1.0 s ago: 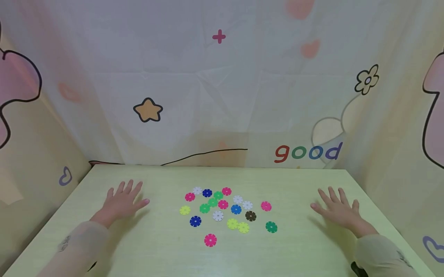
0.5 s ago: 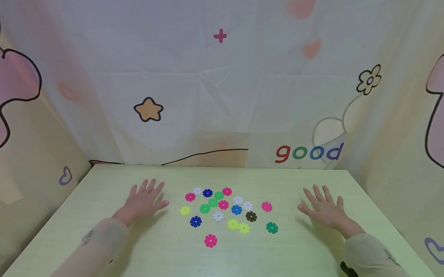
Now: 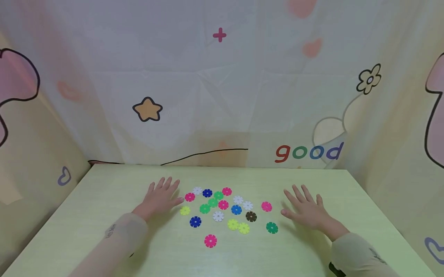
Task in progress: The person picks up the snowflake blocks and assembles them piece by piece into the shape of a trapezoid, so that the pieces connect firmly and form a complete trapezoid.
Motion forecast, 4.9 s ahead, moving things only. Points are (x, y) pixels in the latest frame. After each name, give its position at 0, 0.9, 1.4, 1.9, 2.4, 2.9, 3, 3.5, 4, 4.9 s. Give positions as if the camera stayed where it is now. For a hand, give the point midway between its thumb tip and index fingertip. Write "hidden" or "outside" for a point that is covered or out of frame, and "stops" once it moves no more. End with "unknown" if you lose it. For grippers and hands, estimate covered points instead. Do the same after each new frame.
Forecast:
magenta snowflake block: (190, 197) (190, 197) (191, 196) (191, 197) (190, 198) (190, 196) (189, 196) (199, 202) (211, 210) (225, 218)
dark green snowflake block: (272, 228) (272, 228) (271, 227) (273, 227) (275, 227) (272, 221) (270, 220) (256, 215) (246, 215) (237, 219)
left hand: (187, 187) (197, 193) (198, 194) (198, 194) (196, 195) (195, 194) (195, 194) (203, 200) (214, 208) (227, 214)
right hand: (283, 197) (272, 213) (269, 220) (270, 222) (274, 220) (271, 213) (270, 212) (257, 207) (247, 207) (239, 209)

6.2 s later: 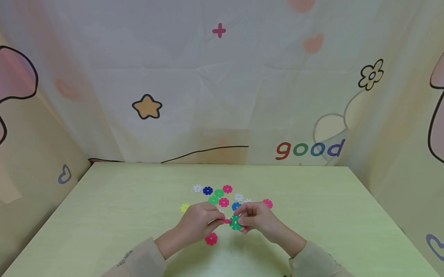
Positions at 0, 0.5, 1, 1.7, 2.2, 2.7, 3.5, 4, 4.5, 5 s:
magenta snowflake block: (226, 222) (223, 221) (220, 223) (213, 224) stops
dark green snowflake block: (236, 222) (232, 222) (231, 225) (222, 224) stops
yellow snowflake block: (245, 227) (245, 227) (245, 227) (245, 227) (244, 225) (246, 227) (240, 222) (236, 223) (234, 224) (228, 222)
right hand: (238, 212) (234, 213) (233, 212) (245, 214) (245, 219) (249, 219) (240, 216) (237, 218) (236, 220) (233, 218)

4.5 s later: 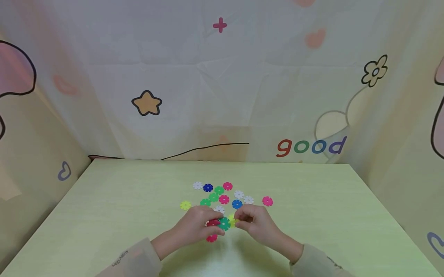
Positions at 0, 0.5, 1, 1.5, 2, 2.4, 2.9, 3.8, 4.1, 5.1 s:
magenta snowflake block: (214, 223) (212, 222) (205, 221) (204, 220) (204, 220) (203, 219) (206, 218) hidden hidden hidden
dark green snowflake block: (224, 224) (222, 222) (214, 221) stops
yellow snowflake block: (234, 222) (228, 220) (223, 219) (222, 219) (222, 219) (222, 219) (225, 217) stops
pink snowflake block: (268, 201) (268, 201) (267, 201) (267, 201) (268, 202) (262, 206) (250, 209) (239, 218) (238, 218) (235, 218)
right hand: (236, 217) (233, 216) (256, 196) (267, 194) (268, 197) (264, 200) (252, 203) (240, 209) (239, 209) (236, 209)

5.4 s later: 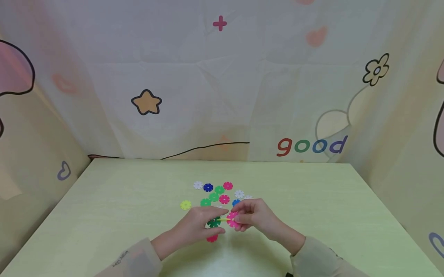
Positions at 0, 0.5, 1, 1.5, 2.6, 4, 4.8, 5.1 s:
dark green snowflake block: (214, 221) (206, 219) (204, 217) (202, 217) (200, 217) (203, 221) stops
yellow snowflake block: (224, 220) (216, 216) (214, 215) (211, 213) (210, 213) (211, 219) stops
pink snowflake block: (233, 220) (226, 216) (223, 214) (220, 213) (219, 212) (221, 220) stops
blue snowflake block: (236, 202) (236, 202) (236, 202) (237, 204) (243, 203) (232, 217) (231, 221) (230, 221)
left hand: (231, 217) (225, 214) (222, 212) (219, 211) (217, 210) (224, 216) stops
right hand: (235, 210) (245, 200) (244, 198) (238, 199) (245, 198) (234, 211) (235, 217) (233, 216)

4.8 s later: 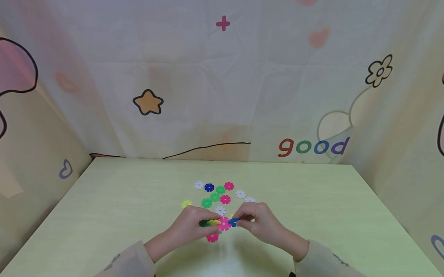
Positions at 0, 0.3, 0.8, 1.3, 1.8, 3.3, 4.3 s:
yellow snowflake block: (214, 222) (214, 222) (209, 223) (201, 219) (192, 217) (193, 211) (201, 210)
pink snowflake block: (224, 224) (224, 223) (220, 221) (212, 217) (202, 214) (203, 208) (211, 207)
blue snowflake block: (233, 222) (232, 221) (228, 218) (221, 214) (211, 211) (211, 203) (220, 203)
brown snowflake block: hidden hidden hidden hidden (253, 212) (249, 206) (231, 206)
left hand: (226, 219) (226, 219) (226, 218) (222, 215) (213, 212) (216, 200) (223, 199)
right hand: (236, 217) (235, 216) (231, 212) (235, 207) (252, 203) (252, 201) (236, 202)

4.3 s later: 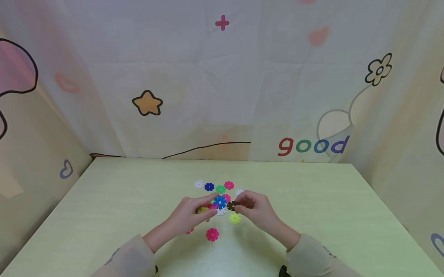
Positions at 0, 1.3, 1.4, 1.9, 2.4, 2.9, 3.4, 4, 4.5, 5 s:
magenta snowflake block: (189, 231) (187, 235) (187, 235) (190, 235) (189, 235) (190, 248) (181, 241) (181, 240) hidden hidden
yellow snowflake block: (202, 210) (203, 218) (204, 218) (206, 221) (206, 222) (204, 231) (197, 228) hidden hidden hidden
pink snowflake block: (212, 207) (211, 210) (211, 210) hidden hidden hidden hidden (200, 211) (204, 213) (204, 215)
blue snowflake block: (220, 202) (220, 206) (221, 206) (222, 205) (222, 207) (215, 212) (209, 210) (209, 206) (212, 209) (213, 210)
brown snowflake block: (232, 205) (231, 209) (231, 209) (232, 207) (232, 208) (224, 212) (219, 210) (218, 207) (222, 209) (223, 211)
white snowflake block: hidden hidden hidden hidden hidden hidden (249, 200) (251, 204) (239, 209) (234, 212)
right hand: (236, 201) (234, 206) (234, 207) (235, 206) (235, 207) (238, 204) (250, 195) (253, 199) (240, 203) (235, 206)

